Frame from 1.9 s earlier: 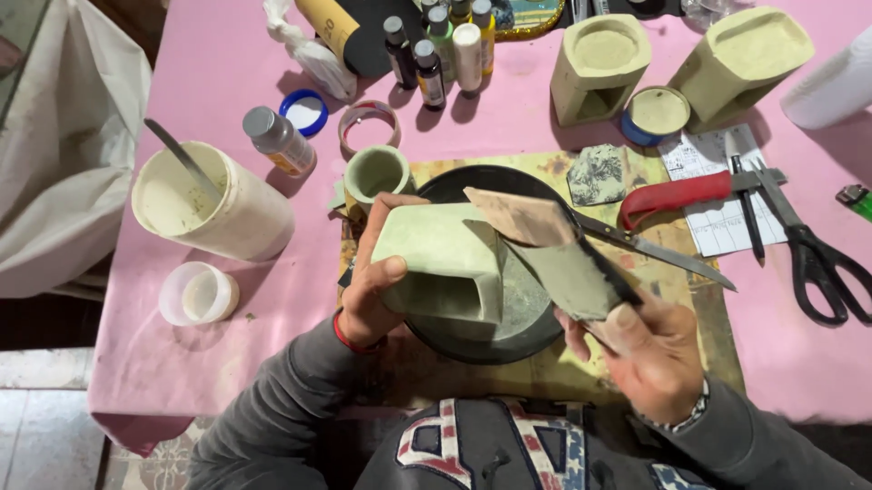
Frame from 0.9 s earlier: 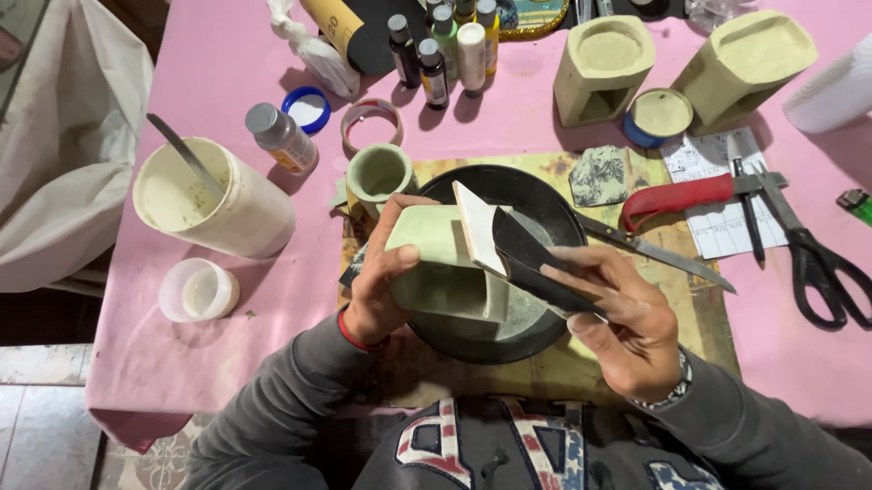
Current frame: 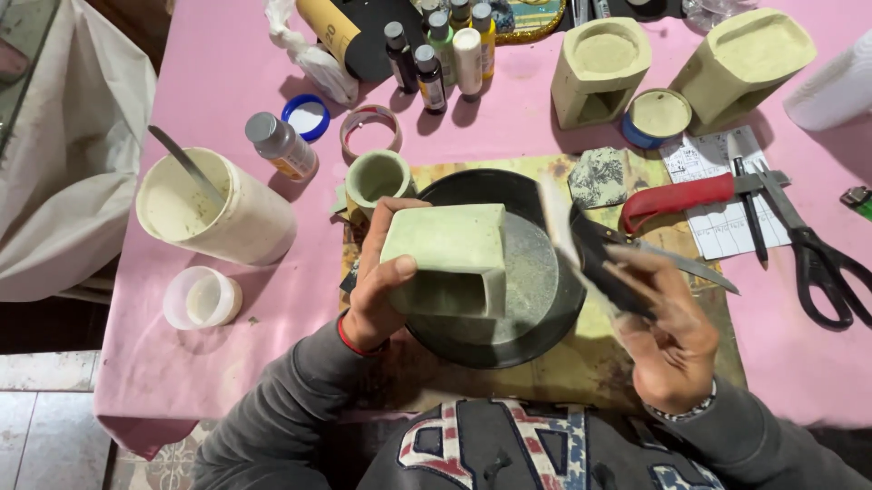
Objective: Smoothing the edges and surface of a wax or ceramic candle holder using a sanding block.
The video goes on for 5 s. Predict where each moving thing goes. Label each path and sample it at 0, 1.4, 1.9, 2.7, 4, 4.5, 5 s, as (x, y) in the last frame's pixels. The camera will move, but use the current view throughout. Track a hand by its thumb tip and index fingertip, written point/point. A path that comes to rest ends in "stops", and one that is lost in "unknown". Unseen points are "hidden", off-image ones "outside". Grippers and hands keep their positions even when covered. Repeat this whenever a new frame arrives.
pale green square candle holder: (446, 260) (452, 285) (445, 277) (449, 281) (458, 273) (434, 263) (466, 274)
folded dusty black sandpaper: (604, 268) (535, 214) (530, 234) (521, 216) (522, 224) (517, 257) (513, 220)
flat tile piece used as sanding block: (575, 252) (521, 186) (519, 207) (509, 189) (495, 208) (486, 238) (489, 201)
left hand: (402, 264)/(425, 211) (395, 263)/(443, 234) (386, 260)/(431, 229) (392, 267)/(438, 227) (428, 291)/(436, 221) (423, 284)/(428, 213) (439, 298)/(438, 222)
right hand: (622, 318)/(612, 285) (540, 285)/(534, 227) (542, 303)/(536, 246) (534, 286)/(528, 229) (563, 271)/(535, 233) (552, 310)/(530, 267) (544, 272)/(524, 229)

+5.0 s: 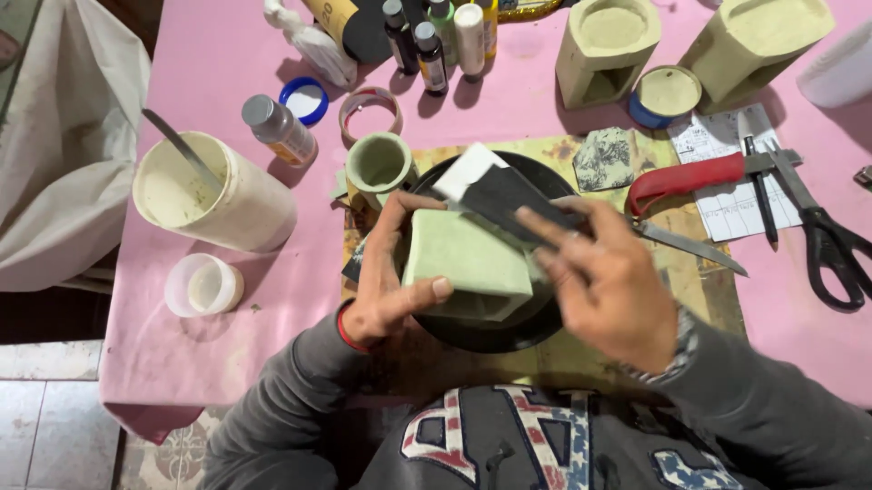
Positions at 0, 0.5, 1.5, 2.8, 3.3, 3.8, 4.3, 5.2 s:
pale green square candle holder: (467, 263) (456, 254) (443, 268) (439, 262) (456, 271) (445, 267) (455, 271) (441, 249)
folded dusty black sandpaper: (515, 207) (587, 229) (551, 242) (538, 256) (528, 230) (538, 261) (540, 243) (606, 212)
flat tile piece used as sanding block: (490, 188) (580, 226) (532, 205) (508, 222) (487, 203) (492, 224) (497, 213) (595, 191)
left hand: (440, 288)/(438, 210) (443, 310)/(408, 212) (388, 256)/(429, 217) (383, 251)/(415, 218) (407, 266)/(431, 225) (389, 264)/(417, 222) (402, 263)/(431, 227) (413, 294)/(398, 203)
right hand: (547, 261)/(526, 216) (656, 259)/(607, 249) (601, 280)/(565, 235) (568, 302)/(541, 248) (554, 276)/(528, 222) (559, 303)/(531, 245) (561, 283)/(533, 239) (668, 250)/(608, 231)

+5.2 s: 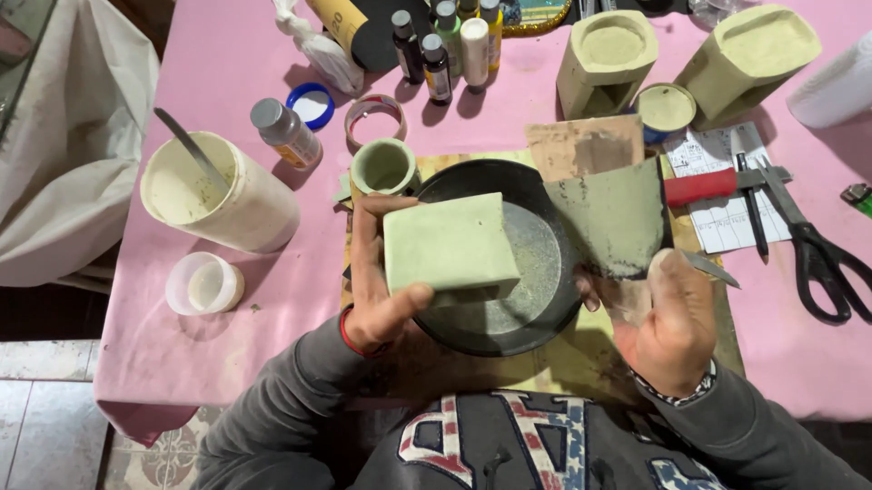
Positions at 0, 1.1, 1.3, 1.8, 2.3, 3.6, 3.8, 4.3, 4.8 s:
pale green square candle holder: (450, 249) (456, 274) (457, 271) (459, 271) (450, 264) (446, 255) (444, 251) (447, 257) (434, 243)
folded dusty black sandpaper: (609, 218) (573, 266) (569, 241) (568, 258) (550, 245) (553, 223) (552, 234) (537, 205) (543, 243)
flat tile piece used as sanding block: (599, 197) (550, 229) (547, 205) (545, 219) (541, 204) (544, 198) (542, 204) (530, 176) (533, 214)
left hand: (422, 291)/(408, 203) (394, 251)/(445, 225) (396, 247)/(442, 227) (397, 247)/(444, 228) (386, 248)/(429, 216) (386, 236)/(426, 216) (384, 234)/(425, 211) (385, 234)/(425, 212) (368, 223)/(412, 203)
right hand: (669, 256)/(611, 237) (622, 299)/(581, 253) (617, 277)/(567, 269) (613, 299)/(566, 273) (604, 278)/(554, 265) (544, 255)/(560, 234) (544, 262)/(560, 241) (528, 236)/(555, 214) (535, 274)/(554, 242)

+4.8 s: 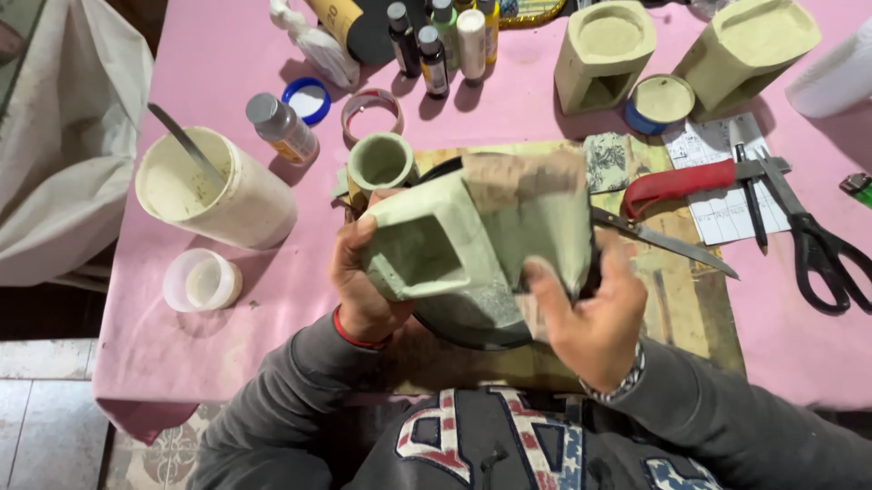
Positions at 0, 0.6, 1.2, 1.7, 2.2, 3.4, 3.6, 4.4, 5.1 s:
pale green square candle holder: (431, 238) (435, 242) (446, 249) (432, 242) (441, 242) (430, 245) (435, 242) (438, 240) (447, 241)
folded dusty black sandpaper: (542, 237) (536, 212) (533, 175) (534, 221) (618, 152) (547, 253) (536, 242) (535, 232) (595, 167)
flat tile piece used as sanding block: (531, 207) (526, 179) (525, 145) (524, 186) (615, 126) (541, 210) (532, 192) (525, 195) (592, 168)
left hand: (363, 219)/(408, 197) (373, 216)/(406, 195) (388, 225)/(425, 209) (371, 214)/(411, 198) (376, 207)/(422, 196) (377, 217)/(436, 191) (379, 220)/(424, 192) (383, 214)/(422, 196) (379, 206)/(437, 199)
right hand: (534, 269)/(554, 235) (530, 240)/(550, 214) (522, 211)/(547, 190) (528, 249)/(551, 217) (606, 182)/(623, 162) (537, 279)/(562, 257) (522, 259)/(568, 247) (525, 257)/(558, 239) (607, 191)/(591, 163)

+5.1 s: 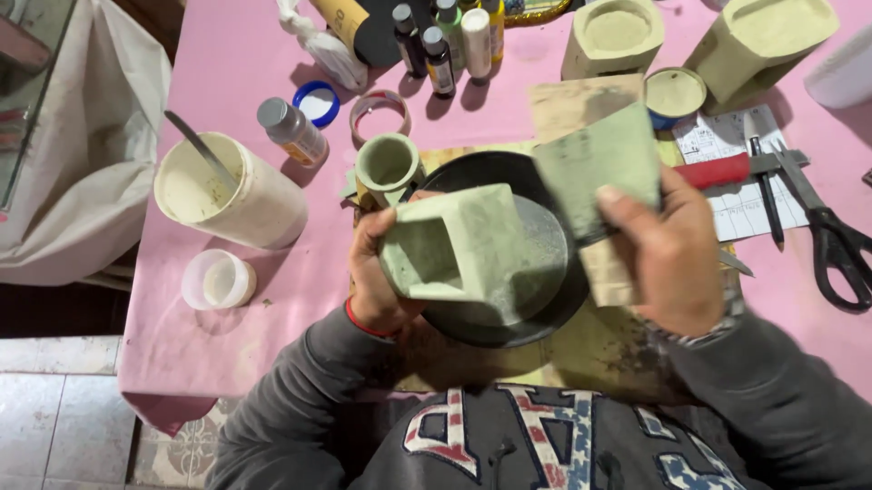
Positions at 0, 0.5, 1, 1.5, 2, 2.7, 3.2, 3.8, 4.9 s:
pale green square candle holder: (452, 244) (468, 237) (480, 219) (471, 231) (462, 218) (449, 235) (452, 252) (424, 218) (402, 227)
folded dusty black sandpaper: (599, 169) (562, 173) (540, 97) (528, 113) (570, 117) (531, 146) (516, 177) (486, 161) (636, 111)
flat tile piece used as sanding block: (597, 170) (570, 203) (548, 118) (535, 125) (531, 101) (511, 146) (502, 179) (501, 167) (448, 157)
left hand: (385, 210)/(443, 202) (406, 218)/(454, 206) (417, 225)/(468, 213) (418, 227)/(479, 211) (492, 275)/(428, 172) (459, 306)/(436, 184) (447, 323)/(442, 195) (429, 295)/(413, 160) (425, 294)/(378, 165)
right hand: (611, 192)/(596, 165) (599, 177)/(553, 177) (577, 91)/(519, 95) (576, 109)/(518, 119) (578, 177)/(583, 141) (565, 208)/(560, 149) (576, 228)/(547, 169) (588, 188)/(556, 134) (738, 81)/(719, 55)

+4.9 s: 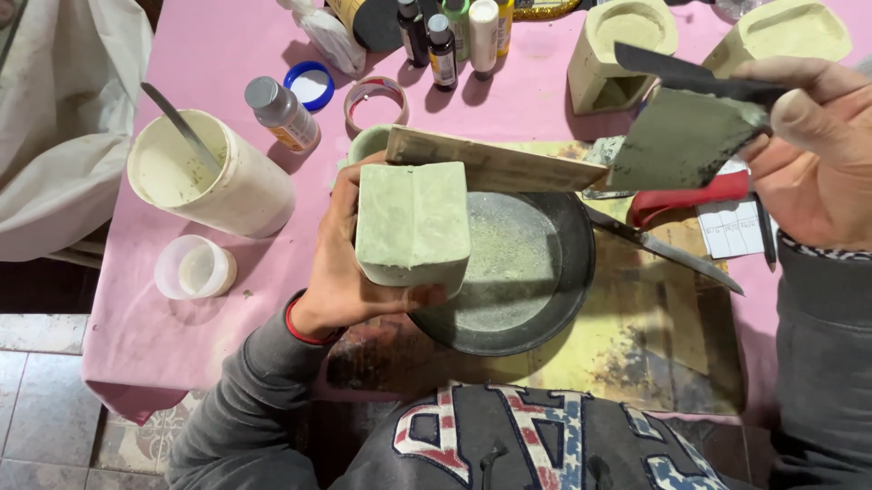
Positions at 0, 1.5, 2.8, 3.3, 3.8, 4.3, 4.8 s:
pale green square candle holder: (413, 225) (480, 257) (492, 224) (483, 229) (479, 247) (479, 235) (494, 247)
folded dusty black sandpaper: (685, 125) (622, 179) stops
flat tile piece used as sanding block: (493, 162) (533, 205) (688, 280) stops
left hand: (433, 297)/(390, 157) (478, 335)/(471, 196) (487, 263)/(476, 170) (471, 268)/(462, 183) (460, 274)/(470, 199) (456, 272)/(478, 183) (490, 305)/(495, 195)
right hand: (774, 99)/(755, 71) (575, 235)/(565, 222) (516, 276)/(530, 190) (491, 301)/(530, 176) (478, 313)/(509, 183) (533, 345)/(512, 229) (481, 312)/(500, 182)

